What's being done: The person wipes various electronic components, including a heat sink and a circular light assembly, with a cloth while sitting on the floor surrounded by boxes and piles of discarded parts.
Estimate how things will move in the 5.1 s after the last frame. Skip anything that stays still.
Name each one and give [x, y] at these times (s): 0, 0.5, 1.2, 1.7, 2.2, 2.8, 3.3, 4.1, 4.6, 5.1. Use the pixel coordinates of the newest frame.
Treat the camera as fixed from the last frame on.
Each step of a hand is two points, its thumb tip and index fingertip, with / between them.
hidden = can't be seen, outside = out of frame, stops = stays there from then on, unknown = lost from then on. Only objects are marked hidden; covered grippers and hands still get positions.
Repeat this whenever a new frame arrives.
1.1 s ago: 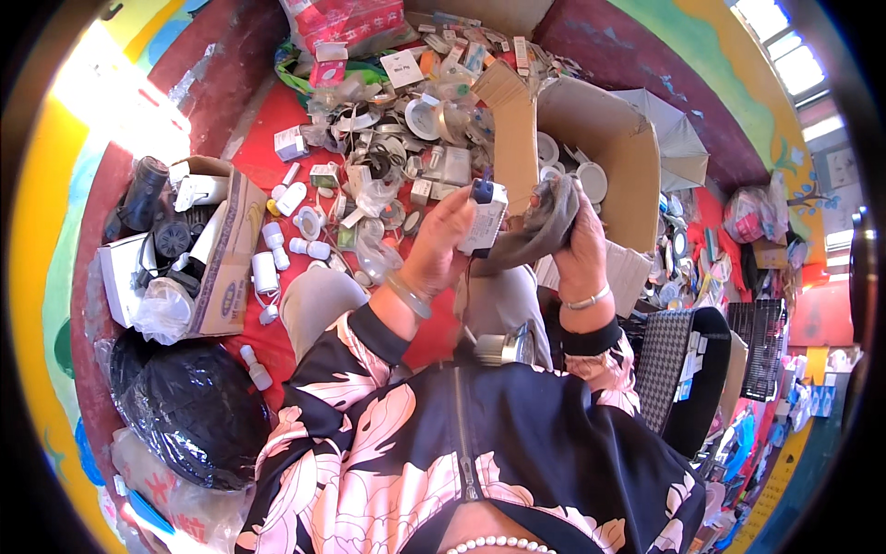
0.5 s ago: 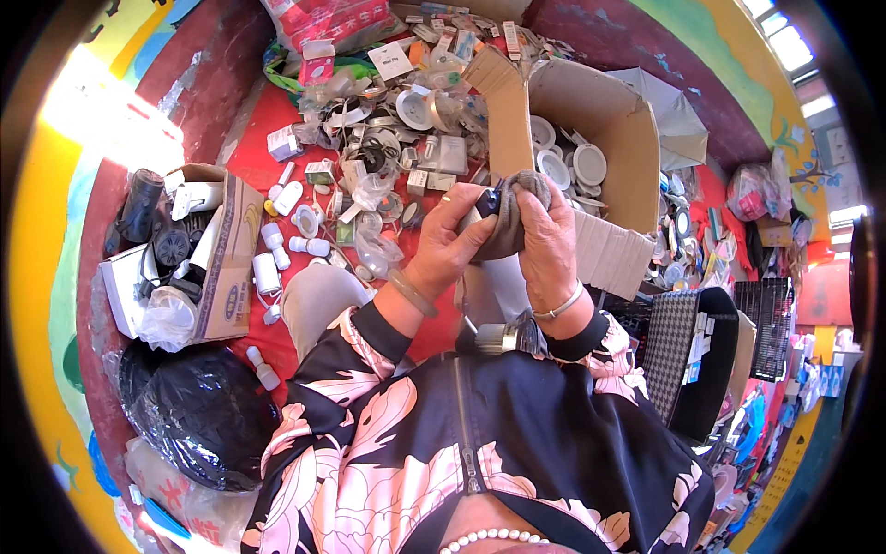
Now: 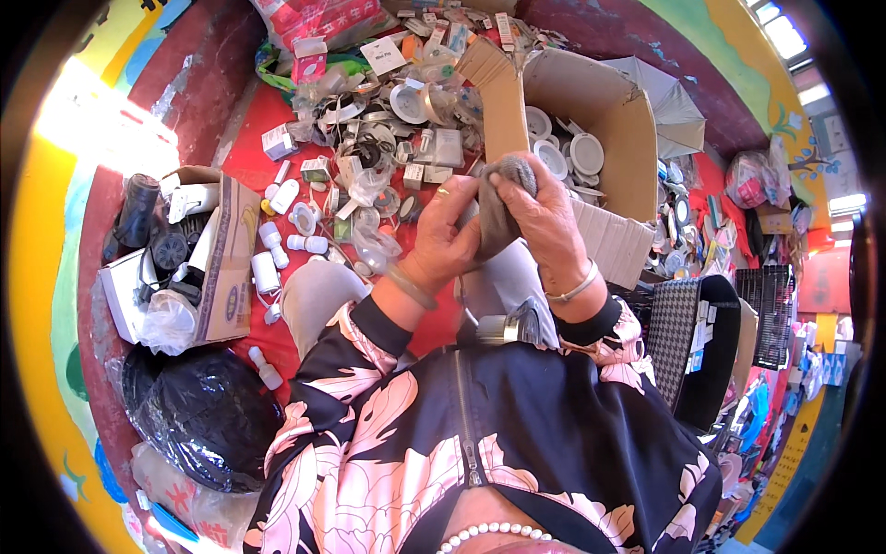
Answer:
white LED driver with dark blue ends: [473, 208] [462, 189] [461, 181] [444, 190] [440, 218] [454, 199] [460, 203] [451, 197] [457, 194] [449, 197]
gray-brown cloth: [501, 201] [505, 191] [486, 195] [503, 184] [459, 229] [500, 225] [501, 214] [488, 234] [499, 221] [483, 205]
left hand: [483, 217]/[488, 183] [449, 178]/[464, 162] [451, 175]/[468, 171] [426, 171]/[450, 166] [435, 184]/[445, 176] [437, 173]/[447, 182] [448, 171]/[449, 175] [459, 180]/[433, 167] [457, 178]/[442, 168] [433, 171]/[464, 172]
right hand: [497, 180]/[498, 169] [513, 174]/[514, 151] [485, 180]/[491, 150] [530, 138]/[516, 137] [462, 244]/[433, 204] [495, 232]/[493, 207] [512, 204]/[509, 185] [481, 223]/[478, 213] [493, 210]/[506, 204] [481, 221]/[478, 198]

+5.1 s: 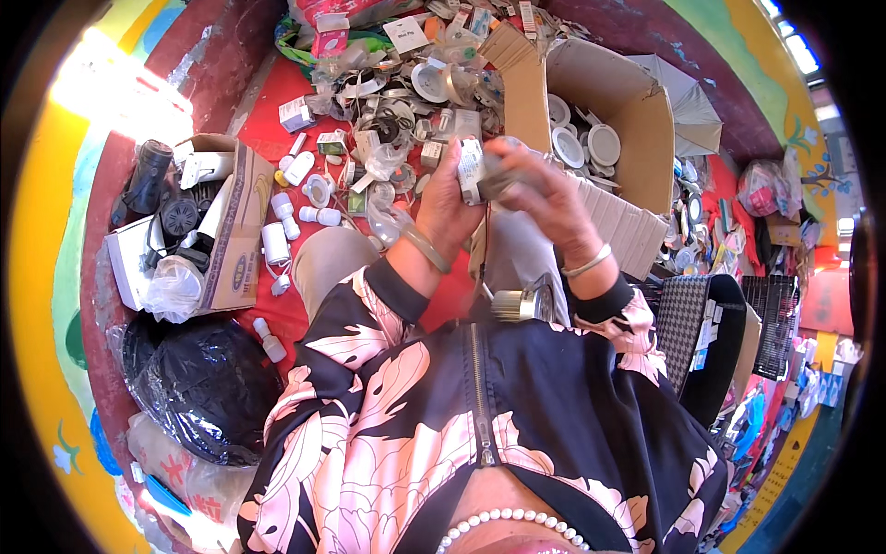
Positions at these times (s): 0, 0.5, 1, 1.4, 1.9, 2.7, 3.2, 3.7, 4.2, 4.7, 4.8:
white LED driver with dark blue ends: [471, 170] [480, 194] [479, 178] [483, 181] [490, 185] [478, 188] [473, 189] [467, 177] [479, 185] stops
gray-brown cloth: [507, 177] [494, 177] [540, 162] [486, 202] [541, 166] [522, 198] [509, 206] [510, 209] [504, 216] [520, 207] [518, 211]
left hand: [456, 143]/[487, 146] [471, 148]/[500, 146] [460, 156]/[486, 159] [471, 167]/[495, 165] [485, 163]/[505, 179] [458, 167]/[481, 169] [450, 163]/[473, 169] [438, 156]/[456, 169] [455, 157]/[477, 167] stops
right hand: [504, 193]/[502, 170] [484, 170]/[488, 154] [558, 150]/[557, 132] [476, 216]/[467, 189] [543, 154]/[551, 142] [512, 197]/[514, 178] [501, 213]/[500, 194] [500, 206]/[506, 189] [498, 209]/[502, 197] [515, 203]/[514, 187] [507, 211]/[508, 194]

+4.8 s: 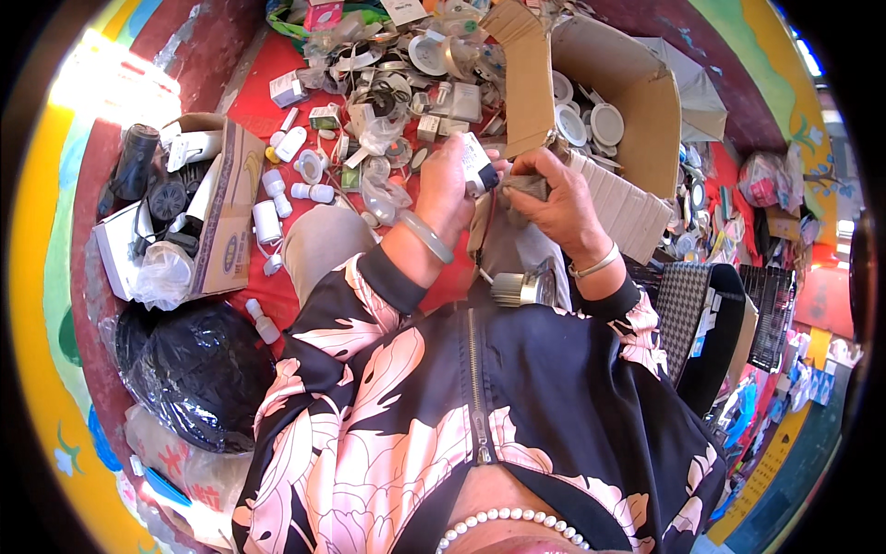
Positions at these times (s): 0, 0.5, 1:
gray-brown cloth: [525, 191] [552, 175] [574, 162]
right hand: [513, 191]/[514, 173] [507, 193]/[506, 181] [637, 140]/[623, 129]

